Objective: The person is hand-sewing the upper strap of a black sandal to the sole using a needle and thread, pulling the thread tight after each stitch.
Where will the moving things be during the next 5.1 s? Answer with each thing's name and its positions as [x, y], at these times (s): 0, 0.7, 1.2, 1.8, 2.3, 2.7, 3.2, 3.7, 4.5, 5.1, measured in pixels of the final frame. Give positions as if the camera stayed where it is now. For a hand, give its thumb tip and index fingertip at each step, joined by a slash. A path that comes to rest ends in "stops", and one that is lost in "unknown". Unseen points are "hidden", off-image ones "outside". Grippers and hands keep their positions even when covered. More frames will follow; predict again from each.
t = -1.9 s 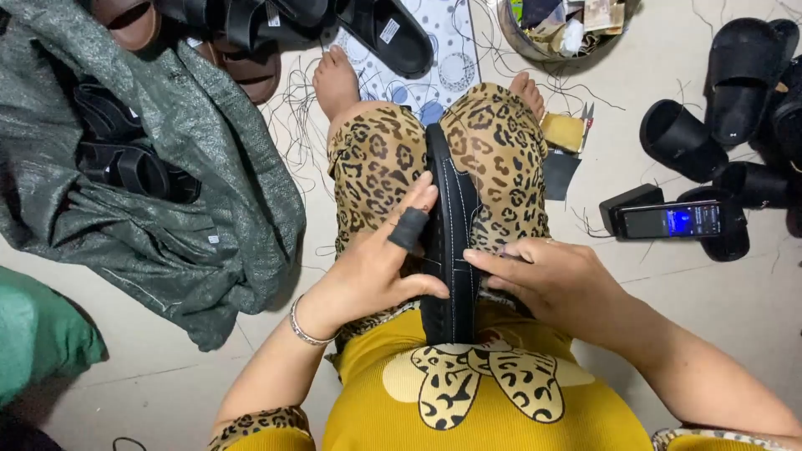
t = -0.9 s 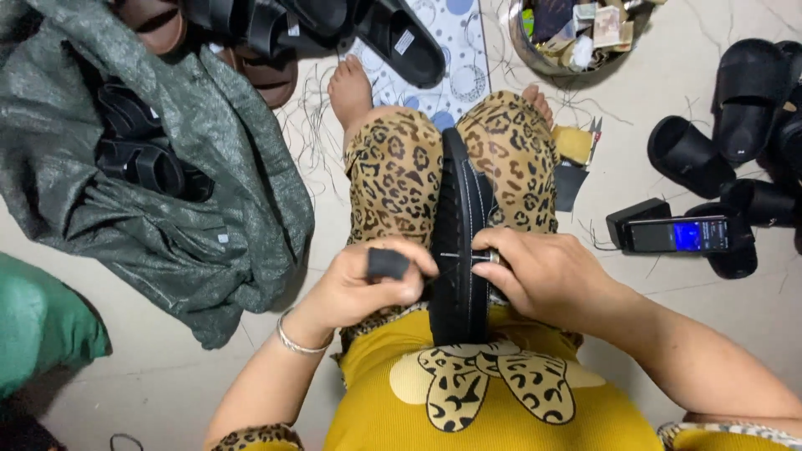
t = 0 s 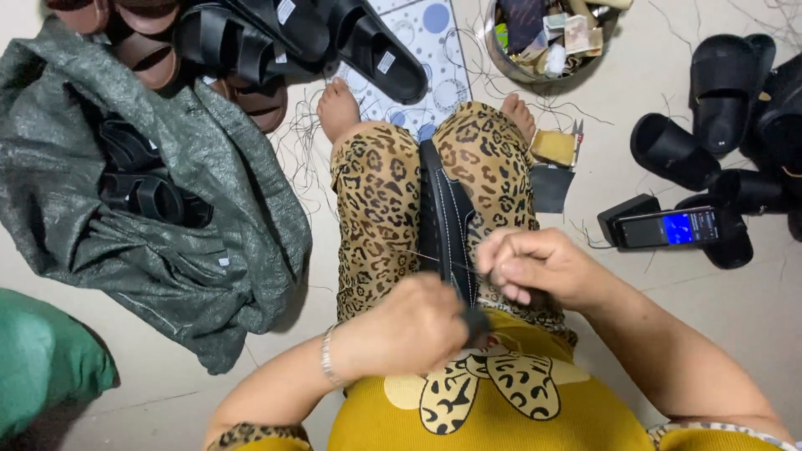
sewing awl with metal needle: [516, 283] [734, 133] hidden hidden [495, 250] [501, 255] [462, 250] [578, 258] [682, 187] [760, 134]
thin sewing thread: [456, 264] [459, 259] [456, 270] [450, 249] [426, 257] [424, 259] [422, 262] [469, 255] [446, 254] [452, 254]
left hand: [468, 325]/[440, 348] [347, 280]/[354, 244] [389, 177]/[389, 178] [293, 170]/[280, 148] [443, 283]/[425, 192] [445, 278]/[426, 194] [395, 298]/[411, 277] [395, 246]/[388, 222] [404, 258]/[397, 231] [313, 232]/[309, 217]
right hand: [501, 270]/[498, 287] [687, 115]/[694, 118] [489, 297]/[488, 305] [529, 226]/[501, 201] [505, 277]/[466, 251] [516, 287]/[466, 251] [456, 262]/[450, 237] [577, 274]/[546, 235] [494, 301]/[488, 311] [733, 122]/[747, 94]

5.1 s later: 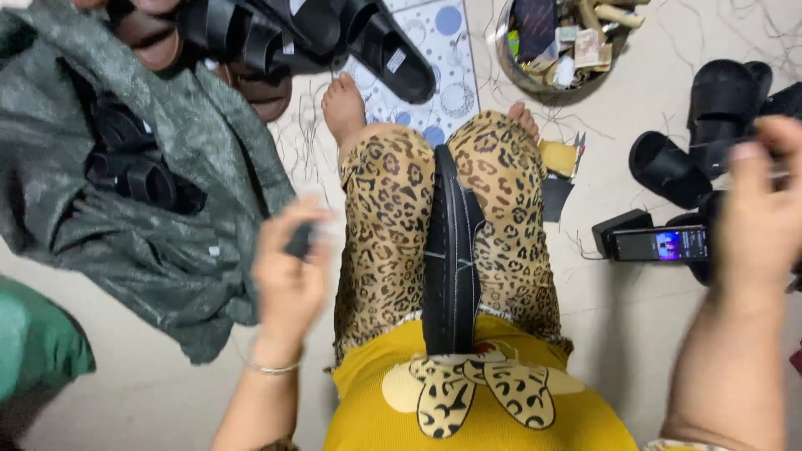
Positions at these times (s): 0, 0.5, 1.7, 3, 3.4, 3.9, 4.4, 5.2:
sewing awl with metal needle: [767, 163] [499, 260] [512, 257] [532, 293] [566, 232] [518, 252] [503, 272] hidden
thin sewing thread: [464, 262] [458, 262] [435, 256] [473, 259] [474, 248] [470, 251] [464, 255] [461, 256]
left hand: [325, 233]/[323, 218] [438, 290]/[398, 297] [453, 279]/[433, 196] [362, 234]/[350, 211] [299, 223]/[314, 215] [361, 218]/[356, 214] [410, 251]/[404, 238] [426, 263]/[425, 239]
right hand: [742, 149]/[758, 123] [496, 290]/[479, 291] [521, 275]/[476, 249] [502, 309]/[508, 315] [520, 221]/[546, 215] [480, 254]/[479, 246] [467, 297]/[472, 250] [493, 264]/[477, 247]

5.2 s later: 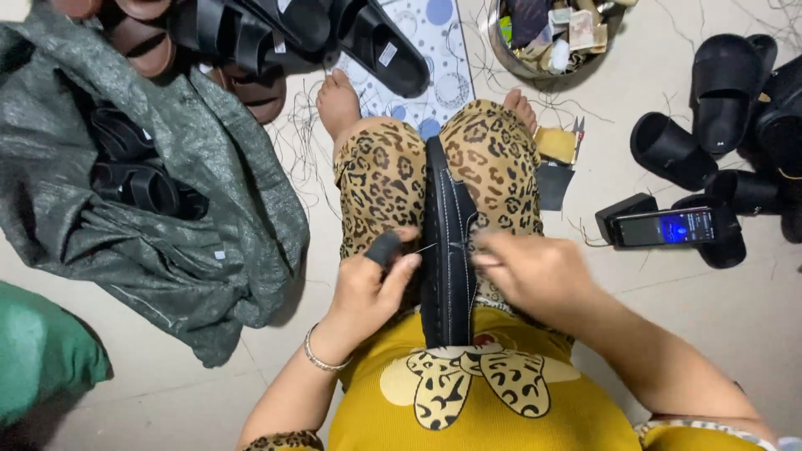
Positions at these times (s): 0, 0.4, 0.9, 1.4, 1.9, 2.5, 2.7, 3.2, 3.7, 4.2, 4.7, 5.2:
sewing awl with metal needle: hidden hidden hidden [646, 161] [502, 232] [468, 232] [474, 231] [584, 242] [533, 264] [544, 242] [555, 221] hidden
thin sewing thread: [456, 248] [461, 249] [459, 252] [461, 245] [433, 243] [431, 243] [430, 243] [465, 237] [461, 235] [449, 236] [469, 226] [469, 258]
left hand: [420, 257]/[418, 232] [302, 222]/[299, 218] [419, 255]/[395, 248] [300, 235]/[310, 224] [441, 270]/[438, 176] [444, 263]/[423, 193] [390, 280]/[393, 276] [381, 225]/[377, 196] [365, 222]/[370, 206] [377, 231]/[384, 222] [392, 243]/[395, 214] [406, 266]/[406, 210]
right hand: [489, 255]/[473, 238] [500, 237]/[493, 203] [497, 281]/[486, 286] [624, 160]/[654, 108] [509, 257]/[471, 236] [462, 236]/[452, 210] [467, 237]/[456, 208] [574, 260]/[539, 212] [491, 277]/[490, 277] [491, 232]/[480, 246] [522, 199]/[523, 178] [480, 278]/[472, 266]

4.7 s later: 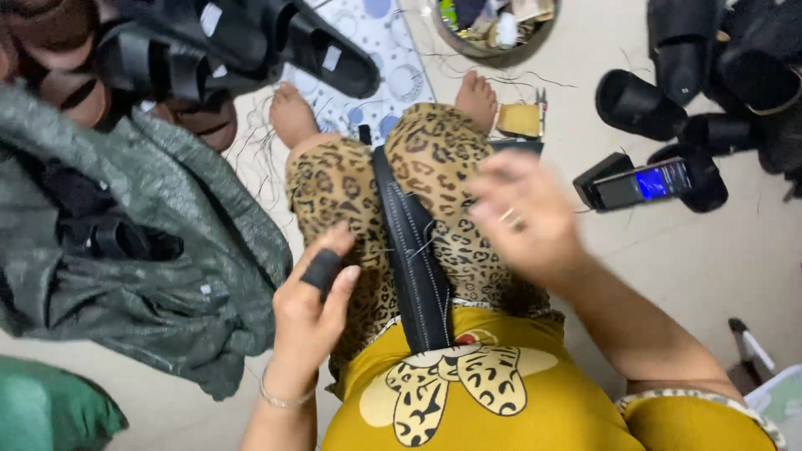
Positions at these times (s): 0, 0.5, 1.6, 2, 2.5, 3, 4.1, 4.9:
black sandal with white stitching: [412, 251] [412, 251] [408, 263] [422, 251] [414, 251] [411, 245] [409, 235] [408, 237]
sewing awl with metal needle: [511, 219] hidden hidden hidden [550, 228] [476, 250] [461, 260] [588, 171]
thin sewing thread: [426, 238] [433, 270] [411, 276] [417, 271] [426, 264] [396, 269] [426, 261] [389, 254]
left hand: [351, 269]/[349, 239] [366, 292]/[355, 236] [437, 342]/[396, 312] [447, 327]/[419, 287] [222, 262]/[197, 242] [411, 281]/[390, 200] [392, 281]/[385, 247] [431, 300]/[427, 312]
right hand: [476, 201]/[472, 181] [448, 288]/[440, 276] [395, 284]/[402, 207] [412, 282]/[423, 231] [540, 232]/[538, 183] [477, 265]/[437, 253] [484, 274]/[450, 250] [450, 293]/[425, 300]

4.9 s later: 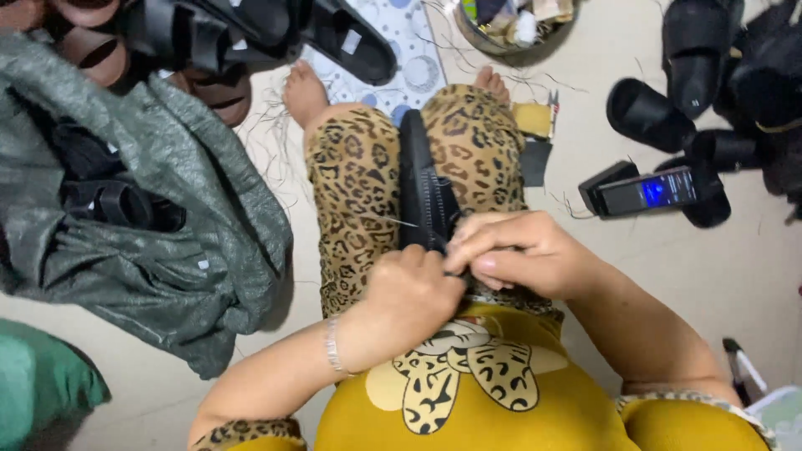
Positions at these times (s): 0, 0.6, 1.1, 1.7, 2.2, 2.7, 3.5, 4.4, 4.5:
sewing awl with metal needle: [609, 159] [708, 100] [666, 114] [608, 134] [487, 212] [434, 210] hidden hidden [437, 208]
thin sewing thread: [409, 225] [441, 225] [444, 240] [436, 221] [408, 221] [406, 220] [402, 218] hidden hidden
left hand: [444, 277]/[439, 289] [386, 277]/[395, 278] [341, 122]/[346, 85] [222, 116]/[203, 106] [424, 249]/[407, 144] [434, 240]/[409, 147] [379, 222]/[375, 193] [440, 240]/[414, 156] [436, 245]/[399, 162]
right hand: [473, 260]/[447, 267] [689, 76]/[685, 69] [474, 283]/[474, 284] [589, 139]/[604, 87] [488, 227]/[448, 213] [443, 218]/[453, 210] [592, 223]/[546, 179] [441, 216]/[453, 211] [440, 217]/[436, 195]

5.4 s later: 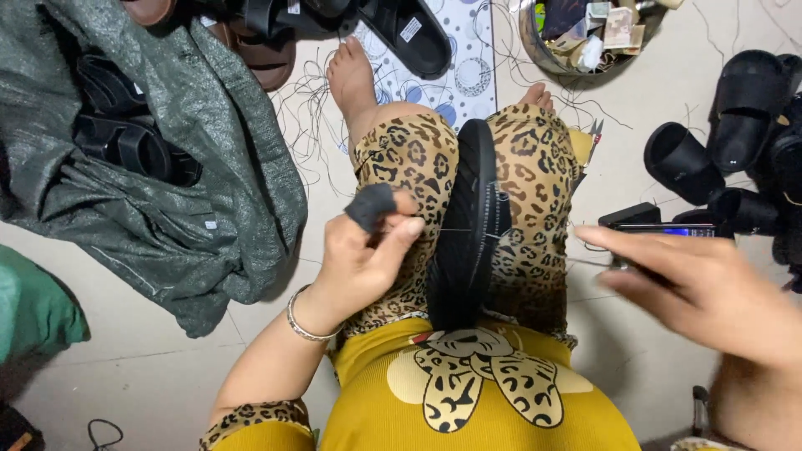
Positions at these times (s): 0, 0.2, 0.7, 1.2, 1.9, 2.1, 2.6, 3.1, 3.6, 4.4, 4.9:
sewing awl with metal needle: [619, 264] [552, 256] hidden hidden hidden hidden hidden [532, 232] [478, 220] [625, 255] [563, 241]
thin sewing thread: [489, 233] [498, 240] [482, 234] [490, 231] [509, 256] [524, 235] [461, 218] [462, 229] [474, 228] [494, 228] [492, 232]
left hand: [416, 223]/[415, 215] [398, 189]/[381, 160] [476, 274]/[456, 288] [422, 211]/[429, 173] [459, 165]/[463, 146] [449, 46]/[476, 74] [441, 191]/[427, 151] [463, 258]/[477, 156] [470, 251]/[472, 155] [430, 203]/[417, 182] [490, 265]/[480, 258]
right hand: [609, 291]/[587, 232] [521, 272]/[512, 246] [516, 239]/[497, 244] [528, 213]/[514, 210] [534, 287]/[516, 281] [564, 284]/[537, 307] [541, 234]/[525, 233] [535, 254]/[498, 225] [481, 229]/[493, 214] [611, 275]/[594, 222] [519, 260]/[521, 224]

